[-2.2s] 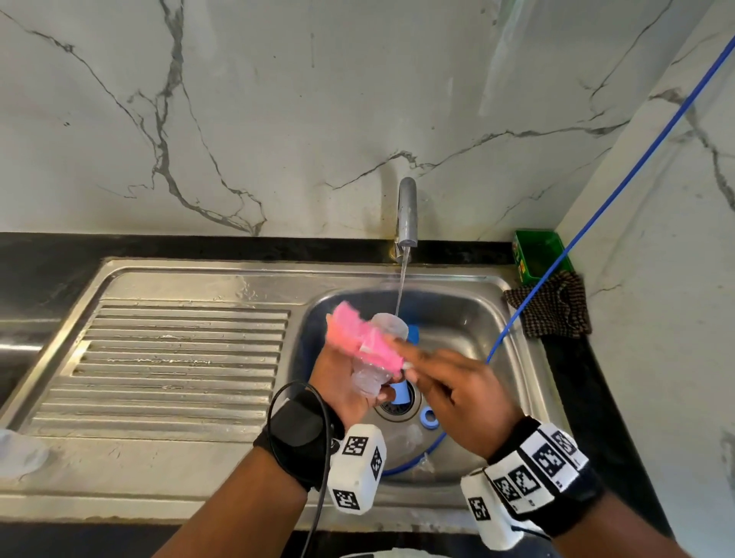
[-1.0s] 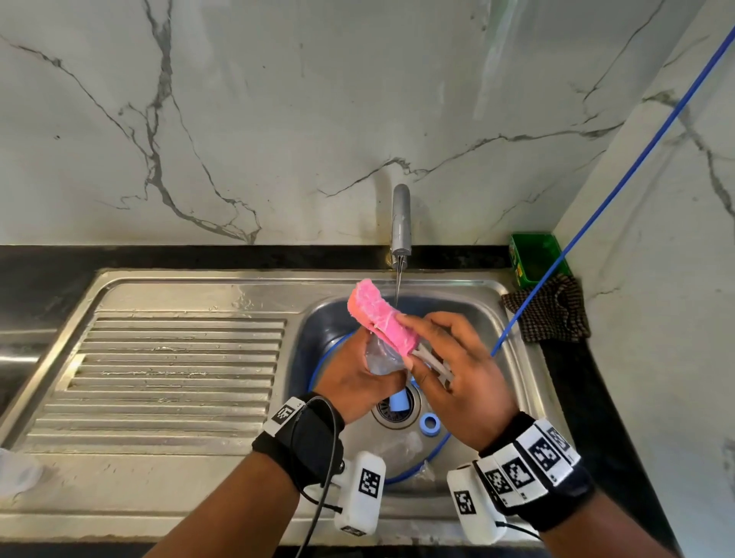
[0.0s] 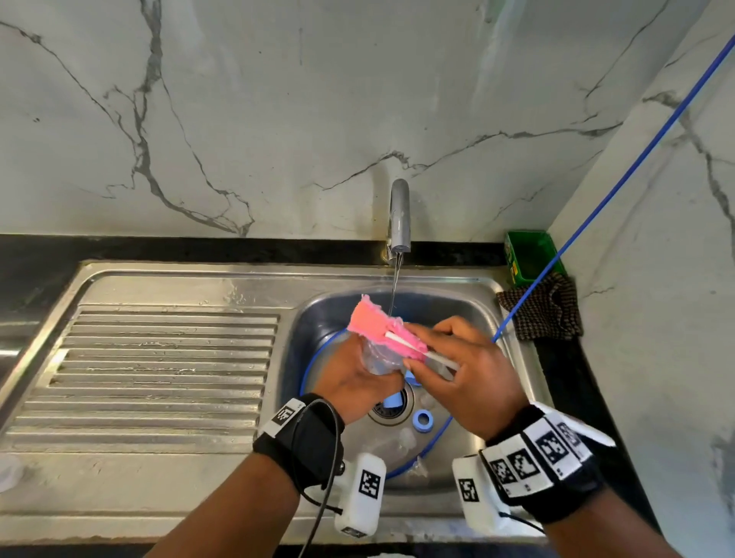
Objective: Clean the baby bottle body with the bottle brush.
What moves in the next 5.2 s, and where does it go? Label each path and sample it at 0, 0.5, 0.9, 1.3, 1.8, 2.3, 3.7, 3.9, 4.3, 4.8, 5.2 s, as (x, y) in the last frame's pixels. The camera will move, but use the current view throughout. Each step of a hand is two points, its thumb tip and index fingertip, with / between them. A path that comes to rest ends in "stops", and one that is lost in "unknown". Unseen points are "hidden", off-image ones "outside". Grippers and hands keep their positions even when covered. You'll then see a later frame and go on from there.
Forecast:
pink sponge bottle brush with white handle: (386, 330) (396, 329) (396, 321) (384, 328) (404, 326) (404, 318) (411, 334) (416, 329) (405, 332) (406, 340) (393, 341)
clear baby bottle body: (381, 357) (373, 346) (379, 339) (378, 350) (379, 342) (384, 348) (352, 312) (351, 315) (352, 322) (354, 315) (355, 329)
left hand: (403, 371)/(404, 343) (391, 366)/(393, 325) (395, 361)/(397, 327) (397, 366)/(403, 341) (397, 365)/(397, 318) (400, 372)/(399, 327) (366, 296)/(352, 289) (364, 298)/(347, 290) (366, 298)/(361, 300) (369, 307)/(344, 287) (378, 316)/(343, 306)
right hand: (409, 361)/(404, 324) (428, 360)/(413, 325) (425, 355)/(410, 305) (411, 366)/(390, 313) (437, 360)/(404, 312) (410, 337)/(403, 310) (414, 357)/(404, 317) (419, 349)/(419, 316) (415, 349)/(410, 333) (409, 342)/(409, 346) (412, 360)/(406, 355)

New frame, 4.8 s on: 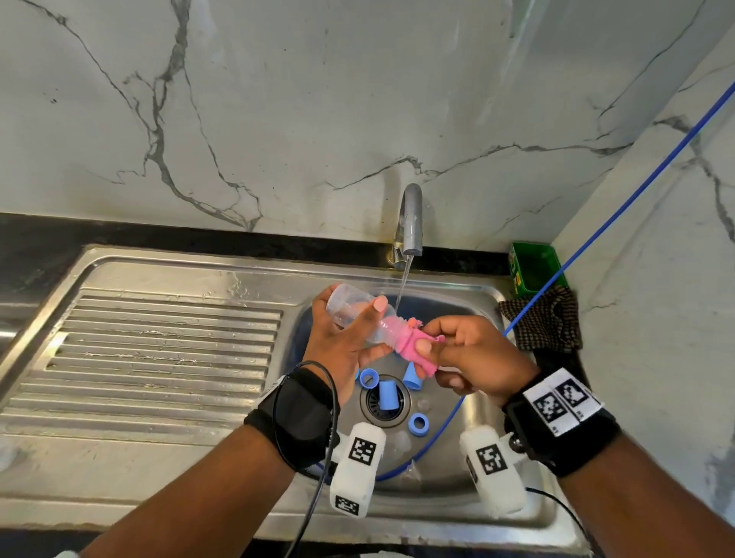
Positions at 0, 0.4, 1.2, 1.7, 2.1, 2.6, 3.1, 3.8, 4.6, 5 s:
pink sponge bottle brush with white handle: (413, 343) (400, 343) (383, 319) (379, 321) (371, 321) (368, 328) (368, 330) (411, 353) (383, 356) (386, 356)
clear baby bottle body: (363, 315) (362, 329) (376, 316) (380, 327) (371, 324) (369, 330) (370, 335) (380, 348) (386, 356) (390, 361)
left hand: (379, 308)/(354, 287) (387, 318)/(351, 306) (396, 308)/(363, 288) (367, 298)/(374, 315) (360, 289)/(370, 308) (354, 298)/(358, 295) (373, 347)/(359, 331) (371, 314)/(378, 330) (383, 319)/(387, 338) (403, 386)/(391, 341)
right hand: (416, 345)/(416, 349) (417, 363)/(411, 358) (409, 343)/(421, 353) (458, 330)/(467, 349) (456, 332)/(467, 338) (448, 344)/(466, 362) (445, 354)/(461, 368) (508, 359)/(497, 351) (475, 362)/(474, 351) (444, 364)/(433, 362)

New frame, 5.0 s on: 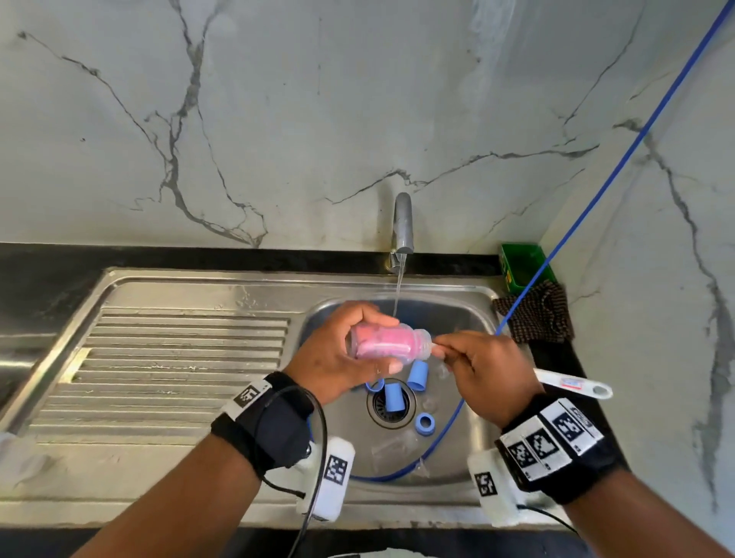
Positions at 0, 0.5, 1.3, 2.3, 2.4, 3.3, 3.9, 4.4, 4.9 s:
pink sponge bottle brush with white handle: (386, 343) (399, 351) (397, 345) (399, 351) (438, 322) (395, 276) (436, 301) (426, 281) (436, 294)
clear baby bottle body: (388, 343) (403, 353) (398, 346) (400, 352) (381, 336) (403, 334) (387, 298) (408, 345) (374, 320)
left hand: (401, 363)/(389, 326) (421, 361)/(414, 335) (416, 364)/(408, 331) (414, 320)/(408, 339) (389, 301)/(388, 323) (394, 292)/(414, 307) (378, 262)/(400, 286) (412, 307)/(437, 344) (370, 287)/(405, 313)
right hand: (438, 345)/(429, 347) (455, 355)/(445, 352) (455, 349)/(451, 349) (459, 339)/(456, 335) (498, 327)/(494, 322) (447, 326)/(432, 279) (469, 325)/(451, 301) (457, 327)/(431, 306) (463, 329)/(451, 297)

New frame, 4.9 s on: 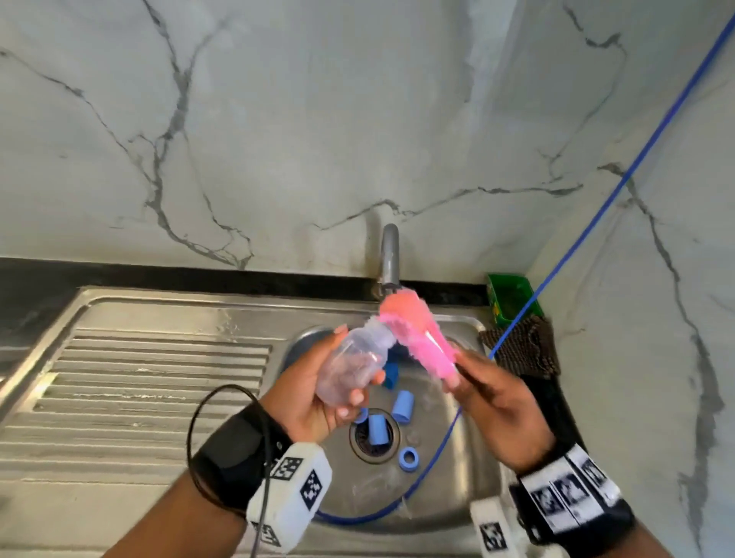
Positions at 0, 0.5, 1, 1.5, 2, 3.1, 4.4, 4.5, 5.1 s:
pink sponge bottle brush with white handle: (419, 335) (391, 327) (372, 374) (445, 338) (437, 327) (453, 319) (453, 319) (453, 318) (459, 323)
clear baby bottle body: (354, 362) (357, 366) (355, 384) (376, 323) (376, 340) (382, 333) (381, 328) (385, 319) (384, 333)
left hand: (351, 327)/(386, 356) (346, 335)/(387, 356) (357, 360)/(380, 365) (386, 309)/(381, 323) (387, 359)/(382, 330) (396, 346)/(384, 319) (389, 340)/(386, 308) (395, 337)/(385, 305) (392, 350)/(384, 307)
right hand: (445, 374)/(434, 339) (432, 371)/(409, 329) (420, 401)/(396, 362) (463, 375)/(462, 339) (445, 355)/(447, 325) (458, 352)/(467, 317) (462, 349)/(468, 317) (462, 348)/(467, 317) (468, 354)/(473, 323)

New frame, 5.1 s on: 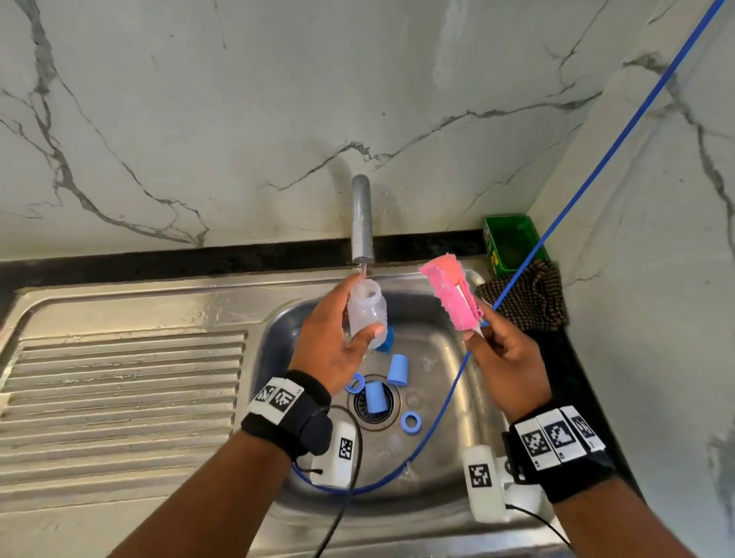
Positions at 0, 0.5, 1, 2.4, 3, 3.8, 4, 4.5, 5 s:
pink sponge bottle brush with white handle: (454, 293) (464, 315) (465, 327) (483, 336) (383, 357) (130, 438) (136, 432) (224, 394) (424, 370)
clear baby bottle body: (366, 312) (342, 305) (366, 327) (387, 330) (278, 405) (20, 511) (37, 506) (5, 531) (5, 531)
left hand: (378, 331)/(364, 281) (364, 339)/(352, 282) (383, 355)/(380, 299) (387, 339)/(411, 345) (278, 426)/(277, 420) outside outside (82, 463)/(60, 417) (367, 409)/(367, 381)
right hand: (467, 327)/(470, 294) (477, 348)/(485, 321) (483, 364)/(487, 329) (503, 375)/(502, 336) (411, 391)/(397, 362) (166, 462)/(145, 428) (175, 454)/(150, 422) (263, 422)/(237, 392) (450, 409)/(443, 378)

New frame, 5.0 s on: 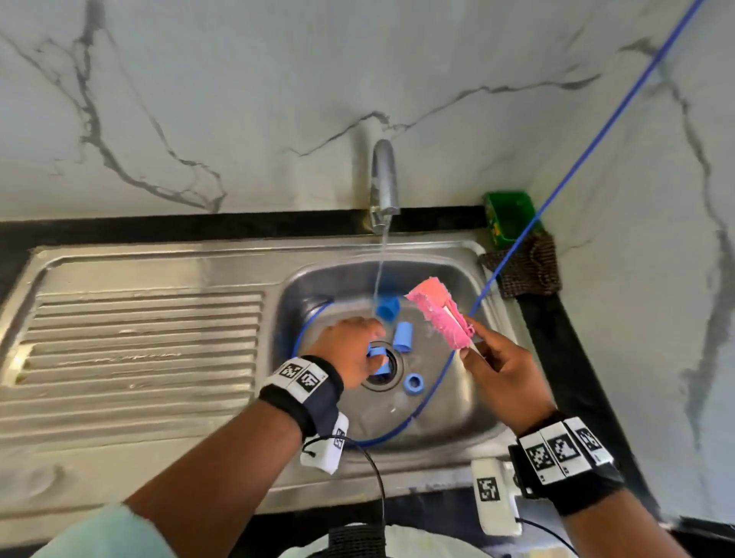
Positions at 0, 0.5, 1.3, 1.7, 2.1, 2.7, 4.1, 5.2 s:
pink sponge bottle brush with white handle: (441, 313) (465, 313) (461, 284) (465, 284) (436, 284) (410, 270) (417, 287) (401, 287)
clear baby bottle body: (385, 412) (381, 372) (375, 306) (370, 268) (386, 297) (400, 334) (405, 323) (397, 325)
left hand: (383, 356)/(382, 334) (408, 395)/(393, 378) (377, 286)/(383, 297) (361, 245)/(386, 262) (382, 282)/(400, 297) (415, 340)/(415, 316) (446, 324)/(439, 301) (437, 323)/(438, 303)
right hand: (463, 348)/(460, 317) (488, 342)/(479, 311) (479, 313)/(477, 282) (486, 317)/(482, 284) (455, 325)/(454, 285) (441, 308)/(436, 272) (452, 321)/(452, 291) (441, 324)/(433, 294)

